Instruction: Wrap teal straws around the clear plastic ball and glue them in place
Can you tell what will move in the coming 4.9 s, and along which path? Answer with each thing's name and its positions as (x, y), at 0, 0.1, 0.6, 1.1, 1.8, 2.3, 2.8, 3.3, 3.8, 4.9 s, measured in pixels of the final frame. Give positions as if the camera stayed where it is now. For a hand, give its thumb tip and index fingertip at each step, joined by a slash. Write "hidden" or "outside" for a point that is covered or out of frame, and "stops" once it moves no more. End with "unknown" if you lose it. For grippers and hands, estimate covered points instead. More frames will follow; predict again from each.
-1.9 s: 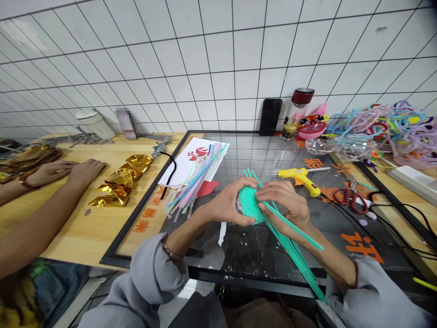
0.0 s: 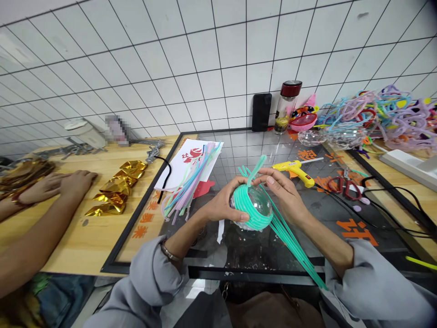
clear plastic ball wrapped in teal straws: (251, 207) (251, 207) (248, 200) stops
yellow hot glue gun: (294, 169) (294, 169) (294, 169) (294, 169) (292, 167) (291, 166) (281, 164) (277, 167) stops
left hand: (250, 222)/(250, 187) (250, 222)/(250, 187) (246, 211)/(245, 181) (246, 210)/(244, 181) (247, 211)/(244, 182) (246, 210)/(243, 182) (246, 211)/(243, 182) stops
right hand: (266, 179)/(257, 174) (266, 179)/(258, 174) (266, 178)/(257, 173) (258, 192)/(247, 184) (291, 169)/(304, 169) (290, 171)/(297, 169) (279, 174)/(290, 172) (277, 176)/(283, 173) (276, 176)/(284, 175) (276, 176)/(287, 175)

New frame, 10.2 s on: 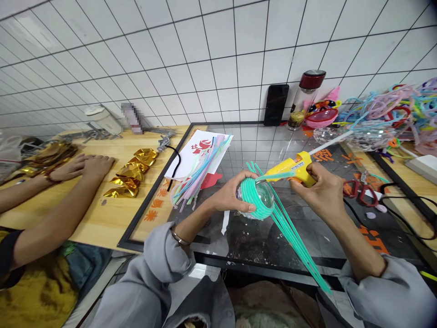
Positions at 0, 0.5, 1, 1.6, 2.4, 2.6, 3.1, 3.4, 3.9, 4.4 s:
right hand: (293, 179)/(305, 180) (294, 180)/(305, 181) (295, 178)/(309, 182) (296, 178)/(312, 185) (297, 178)/(312, 186) (298, 178)/(313, 186) (298, 178)/(313, 187) stops

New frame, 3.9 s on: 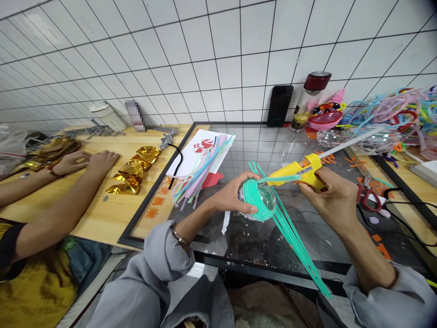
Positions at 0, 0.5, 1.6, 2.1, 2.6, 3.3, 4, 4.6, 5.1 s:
yellow hot glue gun: (300, 171) (300, 171) (300, 171) (303, 169) (308, 168) stops
right hand: (301, 181)/(317, 191) (301, 180)/(318, 191) (299, 180)/(319, 191) (298, 181)/(314, 188) (303, 173)/(316, 184) (279, 189)/(276, 165) (278, 192)/(273, 192) (278, 196)/(272, 197) (275, 197)/(270, 199)

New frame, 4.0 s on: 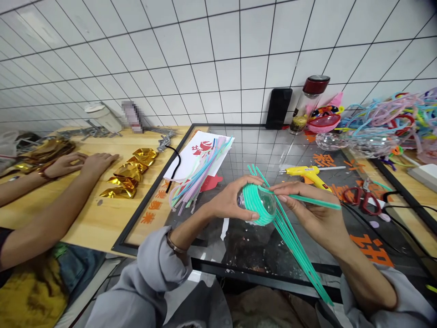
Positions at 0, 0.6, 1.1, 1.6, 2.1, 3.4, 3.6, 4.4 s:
right hand: (279, 197)/(274, 197) (278, 201)/(273, 202) (276, 202)/(270, 205) stops

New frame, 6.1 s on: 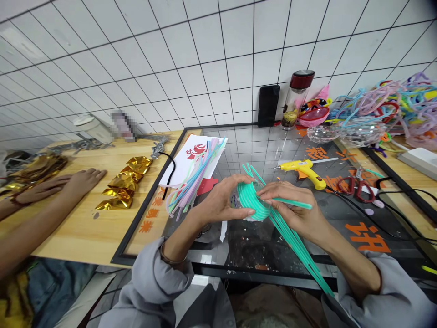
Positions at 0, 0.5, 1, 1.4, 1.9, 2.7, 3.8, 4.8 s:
left hand: (252, 215)/(253, 184) (254, 218)/(255, 191) (256, 224)/(257, 192) (257, 225)/(259, 189) (256, 223)/(257, 188) (257, 224)/(259, 187) (256, 224)/(259, 186) (255, 220)/(256, 181)

